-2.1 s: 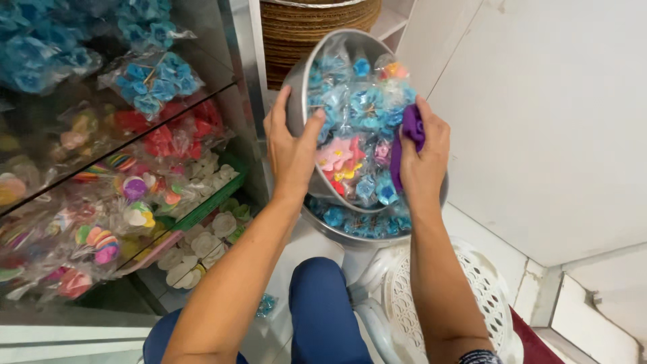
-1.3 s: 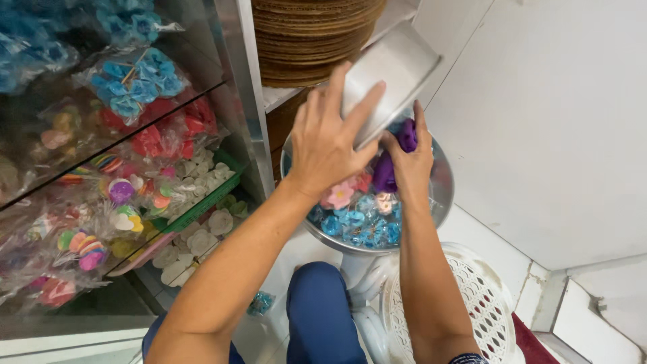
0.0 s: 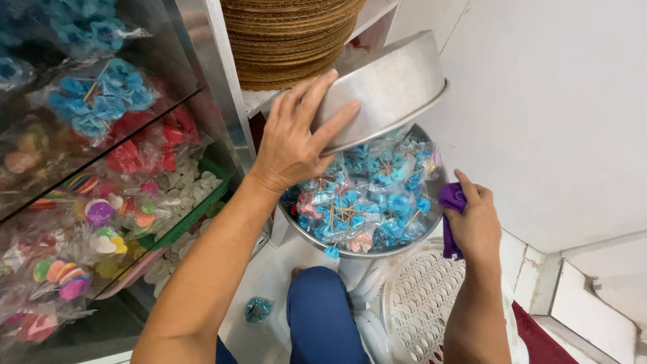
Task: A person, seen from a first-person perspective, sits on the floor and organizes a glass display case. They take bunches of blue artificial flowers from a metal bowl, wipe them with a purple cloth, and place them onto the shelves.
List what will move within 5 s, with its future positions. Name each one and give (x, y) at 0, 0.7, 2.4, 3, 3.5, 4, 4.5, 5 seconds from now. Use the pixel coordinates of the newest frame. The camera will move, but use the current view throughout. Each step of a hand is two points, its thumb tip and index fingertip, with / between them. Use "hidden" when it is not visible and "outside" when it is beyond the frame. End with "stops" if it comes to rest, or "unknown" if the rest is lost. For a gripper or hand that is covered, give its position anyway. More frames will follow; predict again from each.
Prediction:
round metal pan: (379, 93) (417, 91) (480, 321) (464, 313) (466, 302) stops
purple cloth: (452, 207) (451, 202) (599, 286) (502, 238) (492, 203) (450, 162) (428, 150) (420, 157)
left hand: (349, 136)/(363, 107) (364, 143)/(384, 109) (428, 294)/(410, 264) (413, 281)/(406, 259) (400, 289)/(404, 270) (329, 163)/(332, 137) (358, 150)/(341, 125) (368, 155)/(354, 138)
right hand: (445, 209)/(457, 172) (442, 202)/(459, 169) (608, 254)/(609, 239) (493, 229)/(505, 192) (487, 194)/(498, 155) (440, 157)/(471, 109) (410, 145)/(432, 114) (402, 153)/(422, 121)

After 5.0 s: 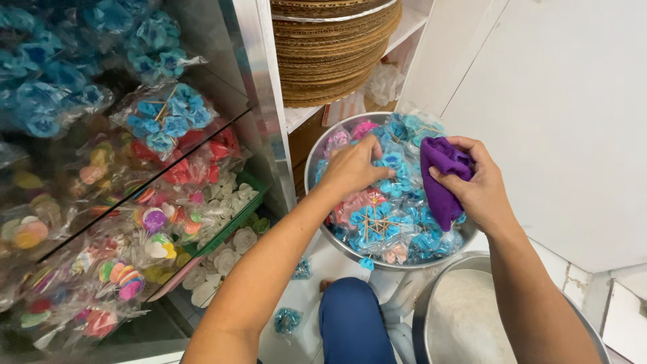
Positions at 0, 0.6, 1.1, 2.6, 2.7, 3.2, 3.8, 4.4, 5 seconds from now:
purple cloth: (445, 177) (447, 176) (376, 183) (318, 204) (306, 215) (323, 199) (310, 222) (305, 240) (293, 252)
bagged bunch of blue flowers: (384, 168) (376, 145) (327, 187) (294, 215) (287, 221) (301, 223) (292, 227) (279, 213) (270, 211)
left hand: (392, 174)/(377, 157) (382, 150)/(365, 121) (315, 198)/(293, 170) (310, 236)/(271, 196) (308, 235)/(271, 197) (315, 245)/(285, 212) (316, 246)/(282, 214) (286, 241)/(248, 209) (255, 239)/(237, 209)
right hand: (426, 173)/(446, 141) (429, 173)/(450, 139) (364, 177)/(375, 142) (319, 208)/(303, 189) (308, 220)/(288, 202) (327, 204)/(306, 185) (317, 226)/(294, 209) (302, 244)/(290, 223) (299, 250)/(278, 238)

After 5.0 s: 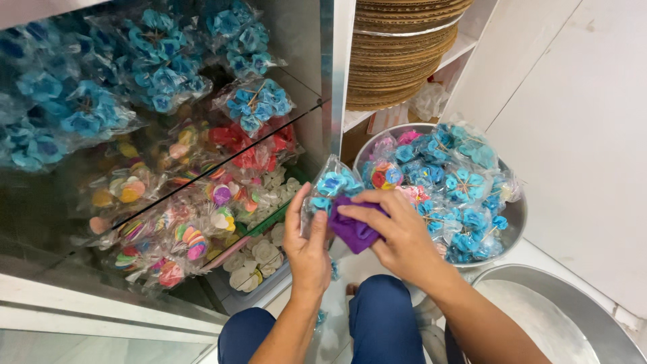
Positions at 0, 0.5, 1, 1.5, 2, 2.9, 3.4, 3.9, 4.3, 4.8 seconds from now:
purple cloth: (354, 224) (349, 218) (361, 208) (372, 210) (361, 211) (359, 212) (357, 205) (356, 213) (338, 240) (386, 208)
left hand: (319, 212)/(305, 186) (320, 211)/(314, 186) (327, 216)/(322, 196) (315, 217)/(308, 197) (335, 223)/(334, 205) (328, 221)/(330, 204) (332, 222)/(330, 204) (313, 216)/(307, 199) (302, 213)/(296, 198) (327, 226)/(305, 198)
right hand: (357, 224)/(344, 209) (354, 220)/(338, 204) (366, 210)/(353, 190) (374, 211)/(364, 191) (369, 210)/(350, 194) (364, 215)/(346, 199) (360, 210)/(350, 188) (360, 213)/(346, 198) (343, 240)/(325, 229) (374, 205)/(370, 176)

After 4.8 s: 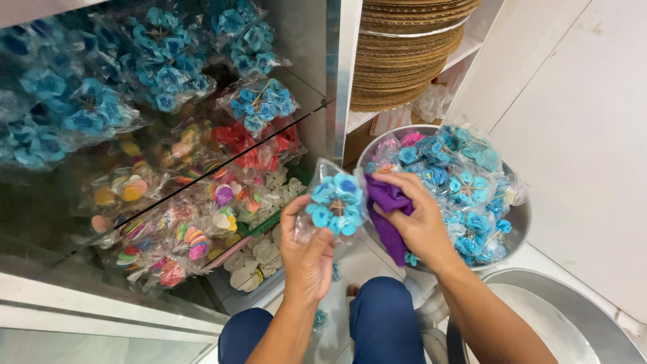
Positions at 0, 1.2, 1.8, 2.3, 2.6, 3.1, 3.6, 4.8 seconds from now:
purple cloth: (388, 210) (365, 220) (359, 216) (368, 201) (357, 226) (372, 201) stops
bagged bunch of blue flowers: (336, 203) (338, 193) (344, 193) (342, 202) (335, 196) (348, 210) (339, 203) (348, 211)
left hand: (329, 228)/(307, 199) (339, 220)/(319, 197) (353, 229)/(337, 206) (347, 230)/(326, 207) (333, 225)/(313, 204) (355, 234)/(335, 211) (338, 226)/(318, 205) (351, 233)/(333, 211)
right hand: (376, 207)/(373, 178) (358, 225)/(353, 199) (366, 219)/(351, 199) (375, 208)/(361, 184) (370, 226)/(344, 212) (381, 209)/(368, 183) (385, 213)/(369, 193) (385, 210)/(368, 187)

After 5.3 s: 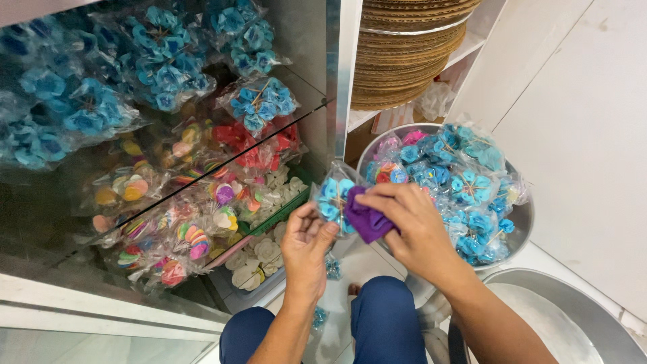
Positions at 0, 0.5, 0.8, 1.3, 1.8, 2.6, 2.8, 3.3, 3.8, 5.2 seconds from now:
purple cloth: (368, 214) (349, 223) (353, 197) (307, 174) (257, 146) (308, 154) (371, 153) (479, 181) (505, 199) (388, 216)
bagged bunch of blue flowers: (337, 200) (329, 191) (328, 197) (261, 148) (196, 125) (204, 130) (205, 130) (209, 134) stops
bagged bunch of blue flowers: (431, 221) (431, 221) (431, 221) (431, 221) (431, 221) (431, 221) (431, 221) (431, 221) (442, 221) (367, 212)
left hand: (336, 226)/(317, 203) (324, 219)/(307, 198) (330, 219)/(312, 197) (269, 183)/(250, 160) (209, 153)/(206, 129) (219, 153)/(211, 124) (241, 157)/(230, 126) (397, 234)/(401, 216) (432, 253)/(436, 215) (363, 224)/(360, 212)
right hand: (381, 216)/(361, 198) (360, 222)/(342, 204) (368, 201)/(348, 178) (307, 173)/(284, 139) (266, 148)/(245, 120) (308, 161)/(291, 125) (365, 157)/(360, 118) (471, 177)/(476, 144) (497, 197)/(506, 164) (394, 222)/(383, 200)

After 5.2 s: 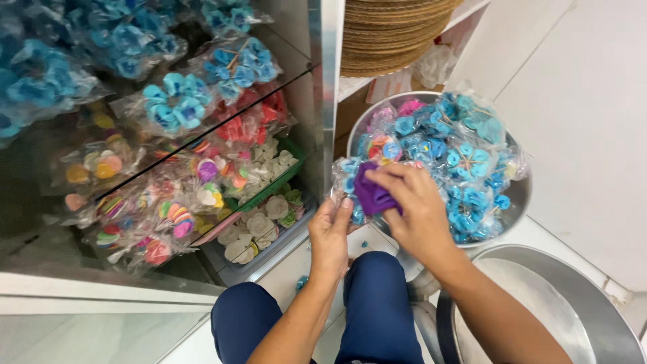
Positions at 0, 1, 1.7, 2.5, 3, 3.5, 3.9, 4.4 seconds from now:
purple cloth: (373, 190) (328, 217) (322, 216) (315, 215) (325, 195) (330, 185) (313, 224) (318, 205)
bagged bunch of blue flowers: (350, 186) (310, 183) (307, 180) (296, 179) (310, 194) (319, 198) (294, 183) (300, 190)
left hand: (348, 198)/(346, 185) (303, 208)/(299, 192) (296, 207)/(293, 188) (286, 206)/(281, 188) (304, 210)/(304, 193) (311, 215)/(308, 197) (286, 212)/(283, 192) (295, 213)/(294, 196)
right hand: (380, 197)/(368, 174) (332, 219)/(315, 203) (327, 218)/(309, 203) (321, 217)/(303, 203) (331, 198)/(314, 179) (338, 188)/(321, 168) (324, 221)/(300, 209) (327, 205)/(308, 189)

